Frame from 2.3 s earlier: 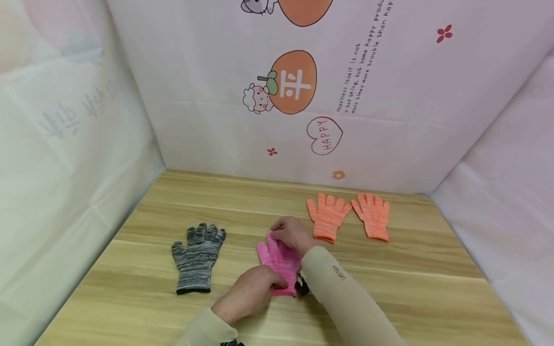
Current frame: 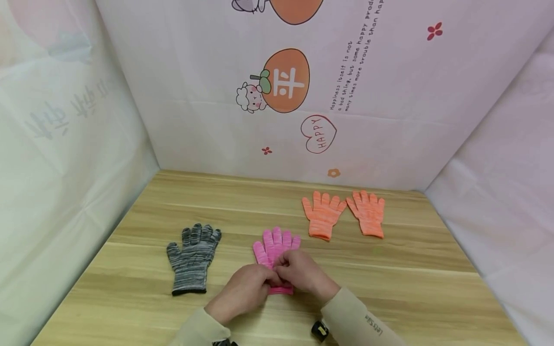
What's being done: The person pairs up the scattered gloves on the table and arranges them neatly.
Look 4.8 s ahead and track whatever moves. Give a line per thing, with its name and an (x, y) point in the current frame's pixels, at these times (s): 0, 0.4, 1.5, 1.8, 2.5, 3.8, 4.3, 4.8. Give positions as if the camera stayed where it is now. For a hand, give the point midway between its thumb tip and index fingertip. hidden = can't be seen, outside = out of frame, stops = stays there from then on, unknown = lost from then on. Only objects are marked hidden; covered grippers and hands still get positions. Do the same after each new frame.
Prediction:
left hand: (280, 287) (266, 255) (259, 243) (259, 243) (258, 246) (268, 244) (266, 239) (272, 229)

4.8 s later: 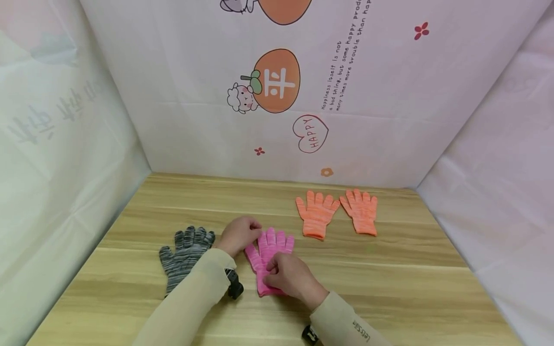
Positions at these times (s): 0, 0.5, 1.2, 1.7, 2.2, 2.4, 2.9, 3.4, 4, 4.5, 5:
left hand: (266, 230) (264, 233) (269, 236) (266, 232) (269, 227) (272, 230) (272, 233) (271, 253) (262, 245) (271, 254) (278, 273)

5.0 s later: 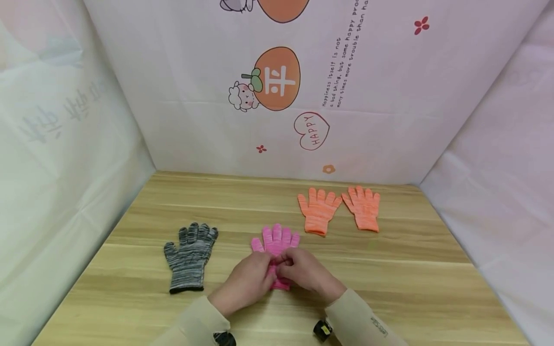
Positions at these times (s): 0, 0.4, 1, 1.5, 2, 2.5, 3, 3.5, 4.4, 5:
pink knit gloves: (277, 254) (275, 255) (264, 255) (253, 252) (245, 250) stops
left hand: (279, 268) (275, 267) (260, 267) (249, 266) (241, 263) (237, 264) stops
right hand: (281, 268) (290, 266) (297, 265) (298, 266) (299, 266) (299, 267) (302, 266) (330, 243) (371, 219) (381, 216)

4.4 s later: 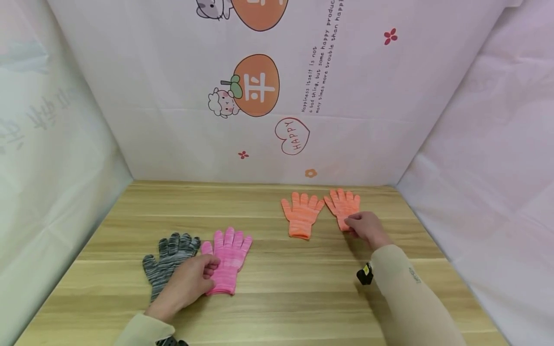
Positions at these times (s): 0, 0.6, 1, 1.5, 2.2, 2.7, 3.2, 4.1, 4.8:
orange knit glove: (345, 210) (345, 210) (345, 210) (346, 210) (348, 212) (346, 217) (344, 223) (335, 240) (328, 264)
right hand: (352, 220) (361, 217) (360, 226) (363, 226) (366, 221) (361, 221) (356, 224) (351, 241) (345, 267)

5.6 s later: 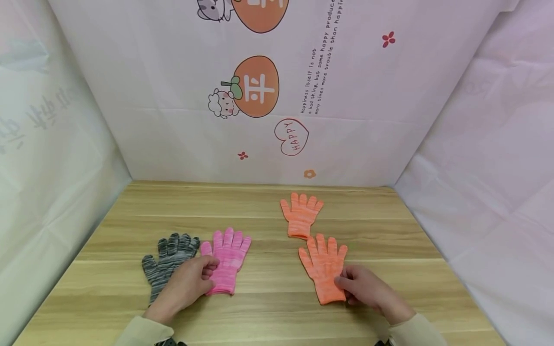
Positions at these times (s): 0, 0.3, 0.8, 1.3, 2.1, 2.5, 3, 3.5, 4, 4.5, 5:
right hand: (343, 283) (343, 285) (346, 275) (333, 270) (333, 270) (333, 270) (334, 266) (332, 236) (322, 224) (317, 225) (316, 227)

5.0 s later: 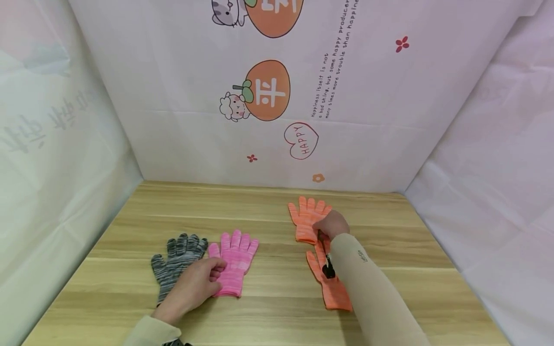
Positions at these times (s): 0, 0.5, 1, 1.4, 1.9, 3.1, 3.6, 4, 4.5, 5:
orange knit glove: (308, 220) (304, 218) (297, 217) (290, 224) (288, 242) (285, 270) stops
right hand: (325, 231) (324, 221) (316, 214) (308, 222) (305, 239) (307, 272) (316, 271) (329, 268) stops

